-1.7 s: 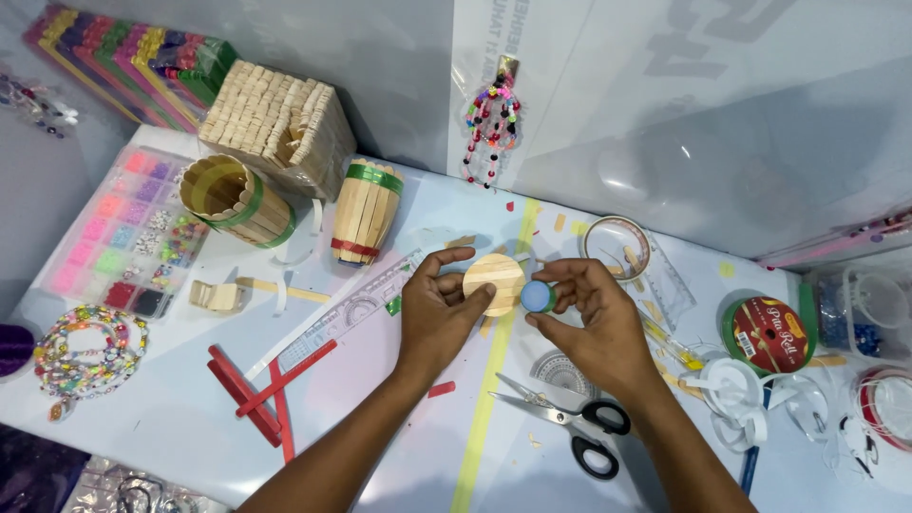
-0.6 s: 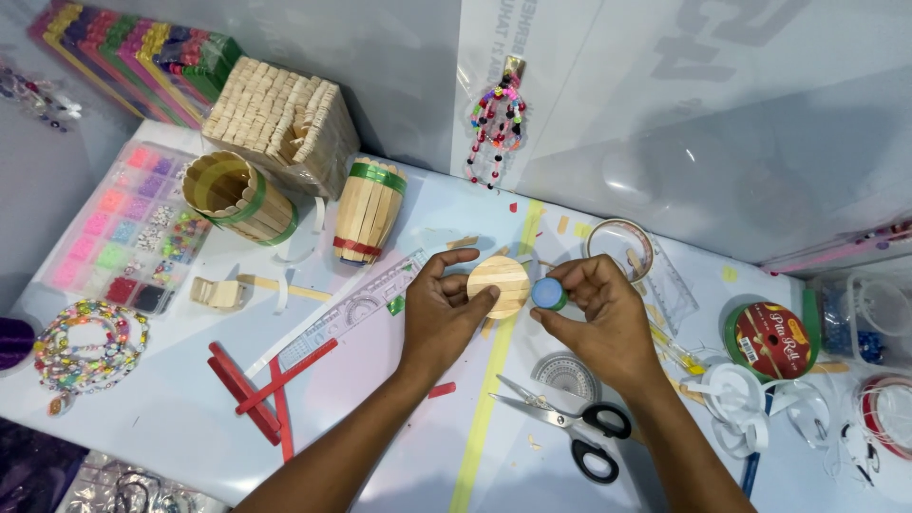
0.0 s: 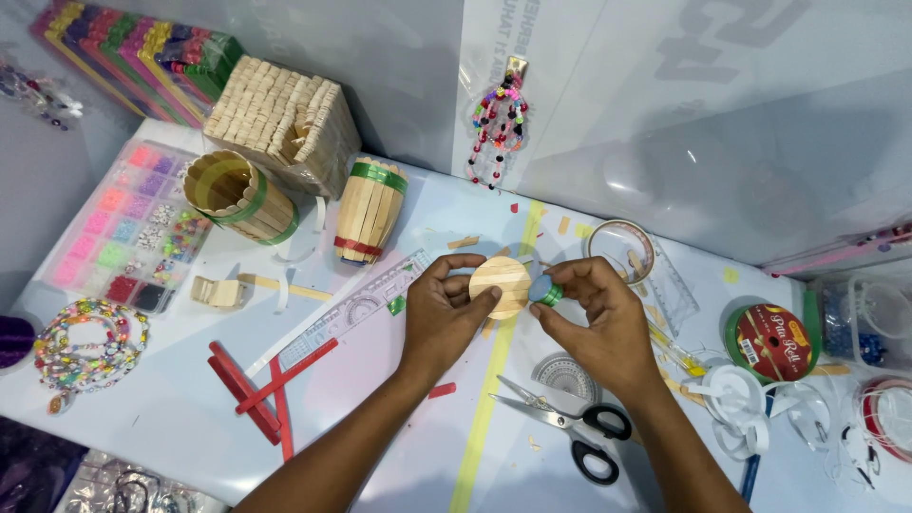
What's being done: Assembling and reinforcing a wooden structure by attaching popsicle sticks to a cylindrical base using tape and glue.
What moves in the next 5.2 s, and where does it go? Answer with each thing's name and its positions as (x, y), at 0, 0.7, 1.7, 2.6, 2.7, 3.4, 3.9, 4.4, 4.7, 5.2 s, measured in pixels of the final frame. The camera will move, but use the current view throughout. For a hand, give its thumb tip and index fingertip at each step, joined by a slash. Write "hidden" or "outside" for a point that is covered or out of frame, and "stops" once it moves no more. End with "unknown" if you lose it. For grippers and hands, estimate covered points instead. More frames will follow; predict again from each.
blue bottle cap wrapped in green ribbon: (546, 291) (520, 292) (517, 292) (513, 289) (513, 289) (523, 295) (520, 292) (513, 285) stops
left hand: (498, 293)/(487, 263) (488, 283)/(497, 263) (488, 284)/(496, 262) (486, 280)/(494, 260) (486, 281)/(495, 262) (488, 284)/(498, 263) (489, 284)/(500, 263) (484, 275)/(495, 255) stops
right hand: (534, 310)/(559, 283) (516, 309)/(529, 259) (511, 307)/(528, 257) (560, 300)/(571, 260) (567, 293)/(568, 268) (517, 308)/(523, 274) (512, 302)/(520, 273) (522, 311)/(544, 263) stops

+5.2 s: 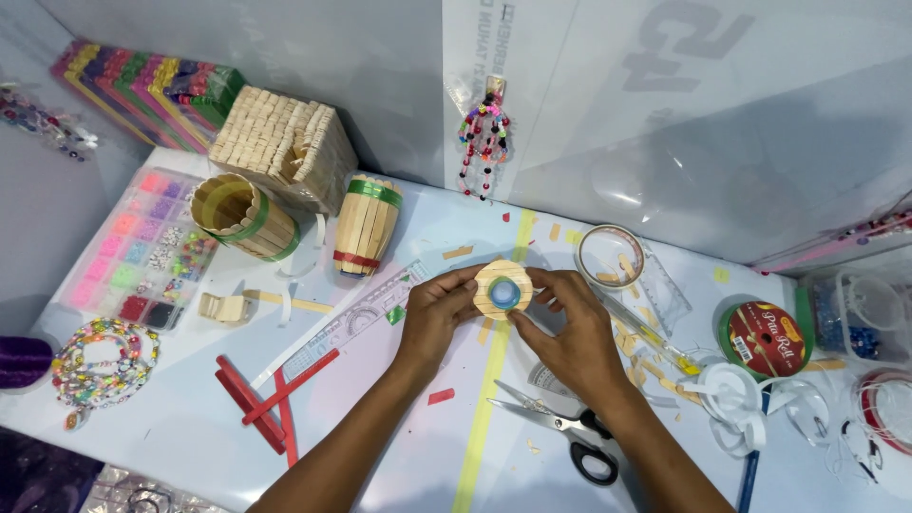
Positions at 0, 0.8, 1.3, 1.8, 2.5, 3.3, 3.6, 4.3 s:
left hand: (474, 282)/(487, 262) (474, 285)/(488, 264) (479, 291)/(493, 269) (492, 288)/(497, 255) (503, 317)/(495, 266) (499, 312)/(493, 262) (509, 322)/(506, 253) (500, 323)/(477, 235)
right hand: (515, 318)/(529, 271) (498, 315)/(508, 271) (509, 305)/(522, 263) (513, 296)/(523, 264) (511, 311)/(516, 268) (525, 296)/(514, 288) (533, 291)/(526, 286) (538, 288)/(528, 281)

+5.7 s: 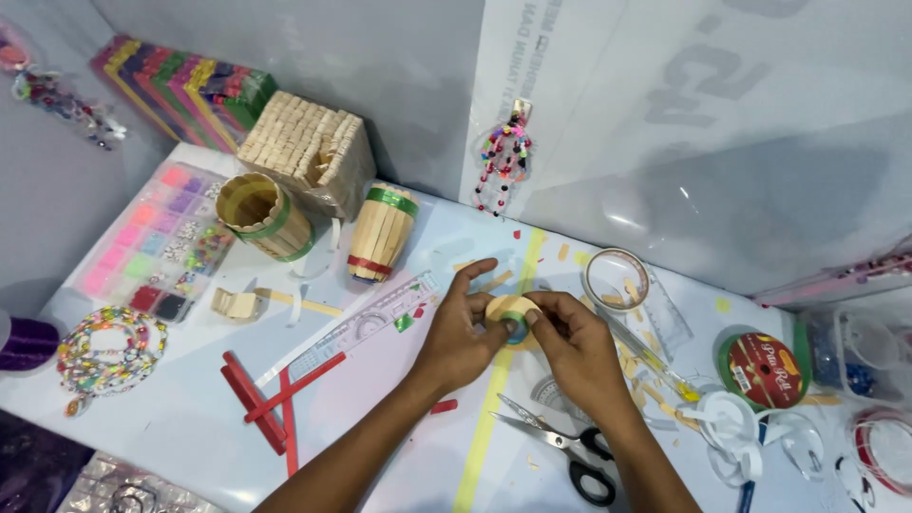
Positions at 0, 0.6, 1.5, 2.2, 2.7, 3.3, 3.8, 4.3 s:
round wooden disc: (513, 321) (513, 326) (519, 331) (530, 307) (526, 308) (541, 309) (541, 304) (540, 317)
blue bottle cap wrapped in green ribbon: (512, 328) (513, 336) (508, 329) (518, 305) (513, 305) (529, 300) (531, 298) (537, 311)
popsicle-stick vase with green and red bands: (382, 234) (382, 234) (382, 234) (389, 220) (396, 221) (458, 243) (471, 248) (489, 258)
left hand: (509, 328)/(494, 261) (514, 338)/(496, 266) (505, 333)/(519, 279) (414, 232)/(354, 183) (427, 228)/(362, 180) (463, 238)/(461, 219) (479, 249)/(470, 228) (504, 288)/(496, 215)
right hand: (533, 312)/(522, 298) (529, 323)/(520, 311) (508, 376)/(511, 282) (514, 346)/(532, 272) (506, 345)/(533, 271) (507, 344)/(568, 269) (510, 341)/(566, 265) (580, 299)/(522, 285)

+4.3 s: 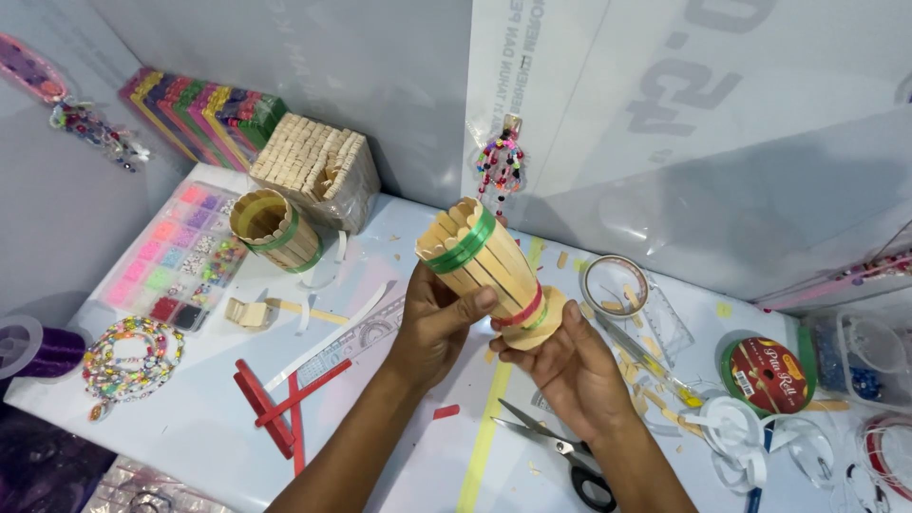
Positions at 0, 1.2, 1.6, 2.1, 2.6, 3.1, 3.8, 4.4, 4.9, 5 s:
round wooden disc: (533, 321) (518, 301) (512, 304) (518, 305) (523, 305) (524, 318) (532, 292) (510, 276) (467, 269) (459, 268)
blue bottle cap wrapped in green ribbon: (530, 315) (515, 293) (506, 296) (516, 296) (521, 296) (524, 313) (524, 288) hidden hidden hidden
popsicle-stick vase with green and red bands: (483, 265) (467, 251) (467, 254) (472, 251) (475, 252) (489, 254) (471, 242) (462, 225) (422, 222) (425, 228)
left hand: (493, 291)/(486, 223) (491, 232)/(481, 226) (482, 229)/(484, 236) (492, 229)/(484, 229) (498, 230)/(486, 230) (533, 243)/(499, 233) (509, 226)/(480, 216) (521, 227)/(453, 190) (464, 262)/(394, 167) (469, 280)/(378, 161)
right hand: (571, 303)/(516, 290) (493, 338)/(561, 263) (491, 320)/(519, 265) (493, 319)/(531, 263) (495, 319)/(538, 263) (539, 315)/(551, 300) (503, 328)/(566, 261) (500, 333)/(570, 260) (530, 328)/(573, 273) (530, 326)/(572, 273)

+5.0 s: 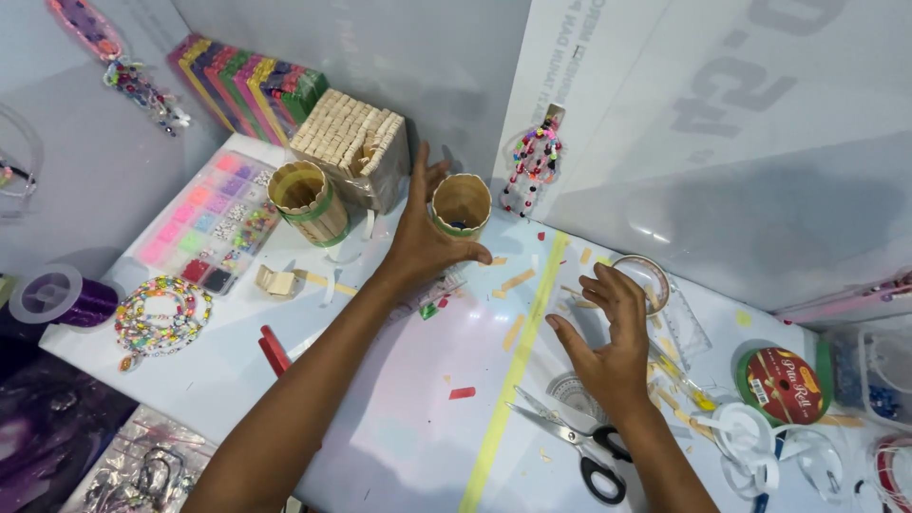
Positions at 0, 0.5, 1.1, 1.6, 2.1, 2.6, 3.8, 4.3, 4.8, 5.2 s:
round wooden disc: (493, 254) (458, 247) (525, 294) (545, 309) (518, 302) (503, 308) (493, 304) (490, 302) (524, 277) (528, 284)
blue bottle cap wrapped in green ribbon: hidden hidden (528, 289) (545, 303) (522, 297) hidden hidden hidden hidden hidden
popsicle-stick vase with green and red bands: (460, 214) (459, 219) (562, 238) (551, 247) (558, 247) (552, 273) (545, 267) (543, 267) (572, 245) (571, 258)
clear plastic ruler: (405, 309) (405, 309) (387, 317) (405, 330) stops
left hand: (501, 267)/(421, 144) (415, 219)/(421, 196) (460, 321)/(472, 275) (471, 295)/(458, 253) (457, 261)/(500, 267) (442, 243)/(507, 249) (422, 236)/(502, 221) (419, 235)/(496, 223) (477, 238)/(530, 242) (514, 278)/(523, 283)
right hand: (556, 318)/(604, 269) (461, 280)/(509, 211) (562, 232)/(556, 222) (547, 249)/(539, 237) (547, 260)/(548, 225) (510, 315)/(526, 237) (500, 311)/(520, 234) (501, 301)/(517, 236) (520, 290)/(548, 215) (510, 301)/(540, 228)

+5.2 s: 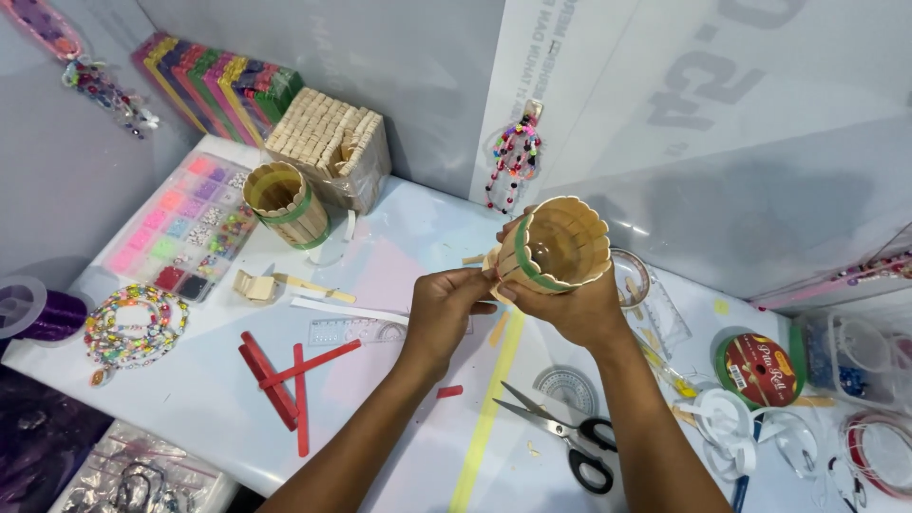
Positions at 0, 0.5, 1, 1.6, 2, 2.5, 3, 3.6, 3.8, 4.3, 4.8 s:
round wooden disc: (509, 278) (510, 277) (507, 297) (507, 325) (495, 319) (495, 322) (514, 316) (508, 320) (508, 324) (504, 332) (510, 359)
blue bottle cap wrapped in green ribbon: hidden hidden hidden (507, 320) (502, 319) (496, 318) (513, 312) (506, 316) (506, 319) (504, 328) (511, 355)
popsicle-stick vase with green and red bands: (550, 251) (551, 243) (521, 237) (500, 259) (487, 257) (505, 259) (506, 253) (502, 257) (503, 261) (514, 270) (532, 301)
left hand: (495, 272)/(505, 277) (492, 271)/(502, 282) (491, 282)/(492, 298) (515, 269)/(496, 242) (482, 259)/(496, 236) (494, 260)/(506, 231) (504, 258)/(511, 238) (501, 262)/(516, 242) (505, 268)/(516, 248) (523, 280)/(527, 258) (534, 308)/(547, 291)
right hand: (492, 296)/(519, 222) (499, 281)/(525, 220) (491, 286)/(513, 230) (465, 298)/(497, 251) (484, 295)/(515, 230) (488, 295)/(511, 243) (507, 288)/(534, 233) (518, 279)/(535, 243) (519, 277)/(534, 250) (534, 273)/(554, 239) (556, 271)/(553, 279)

